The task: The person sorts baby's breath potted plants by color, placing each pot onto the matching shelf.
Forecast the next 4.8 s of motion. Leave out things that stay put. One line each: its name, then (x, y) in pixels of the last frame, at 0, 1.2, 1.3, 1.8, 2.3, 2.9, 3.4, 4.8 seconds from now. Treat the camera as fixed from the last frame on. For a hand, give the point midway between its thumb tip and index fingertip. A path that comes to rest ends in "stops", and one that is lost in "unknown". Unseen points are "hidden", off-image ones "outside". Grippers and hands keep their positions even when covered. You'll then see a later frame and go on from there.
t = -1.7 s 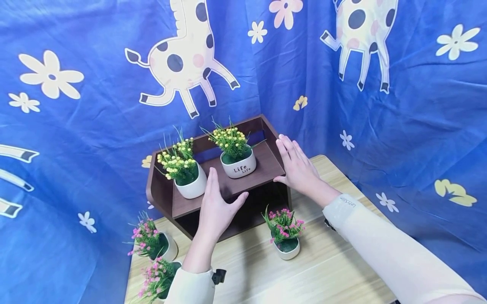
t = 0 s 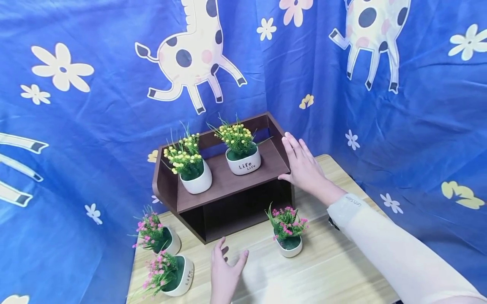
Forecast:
left hand: (222, 244) (254, 266) (256, 267) (264, 260) (267, 250) (267, 245) (270, 241) (271, 239)

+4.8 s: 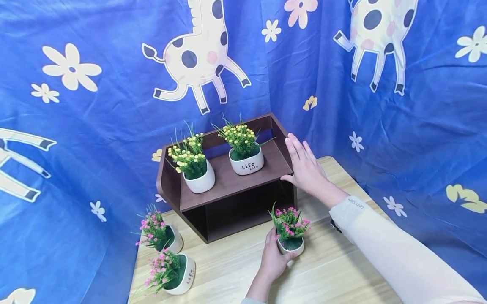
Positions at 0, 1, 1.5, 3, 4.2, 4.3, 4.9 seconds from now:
pink baby's breath in white pot: (290, 233) (277, 221) (273, 214) (270, 203) (268, 198) stops
left hand: (273, 239) (260, 226) (257, 221) (254, 210) (252, 202) stops

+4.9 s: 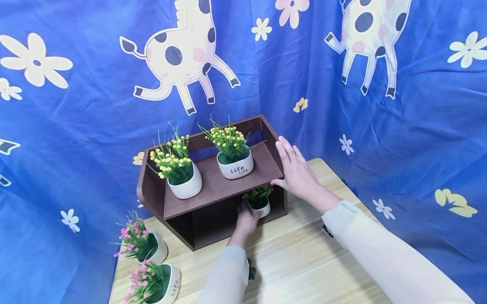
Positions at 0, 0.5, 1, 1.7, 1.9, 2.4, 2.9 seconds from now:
left hand: (241, 205) (241, 205) (240, 208) (233, 219) (228, 227) (218, 242) (205, 255)

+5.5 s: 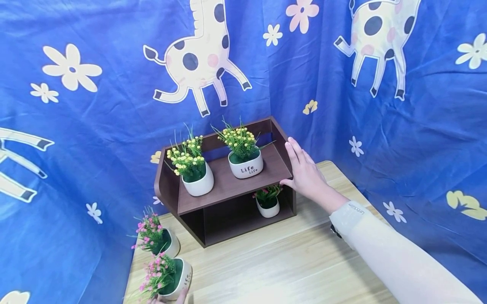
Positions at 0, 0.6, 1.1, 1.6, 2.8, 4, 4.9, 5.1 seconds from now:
pink baby's breath in white lettered pot: hidden hidden (171, 277) (172, 279) (197, 268) (217, 249) (228, 235) (229, 234)

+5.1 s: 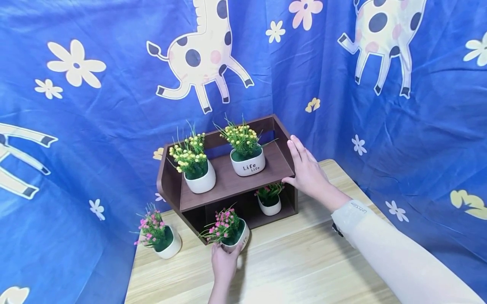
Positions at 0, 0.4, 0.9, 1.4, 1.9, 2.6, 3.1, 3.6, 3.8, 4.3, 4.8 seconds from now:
pink baby's breath in white lettered pot: (231, 231) (232, 227) (233, 224) (234, 226) (235, 222) (237, 218) (241, 215) (243, 214) stops
left hand: (218, 244) (220, 238) (222, 236) (219, 238) (217, 234) (223, 230) (226, 226) (230, 223) (231, 222) (231, 220) (227, 224)

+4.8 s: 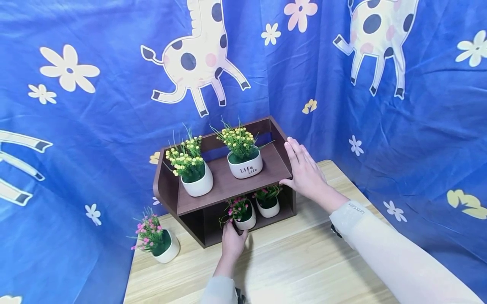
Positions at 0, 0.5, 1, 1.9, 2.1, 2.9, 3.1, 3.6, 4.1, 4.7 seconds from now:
left hand: (225, 226) (207, 240) (178, 255) (148, 267) (144, 266) (148, 255) (149, 253) (146, 250) (146, 251) (147, 255)

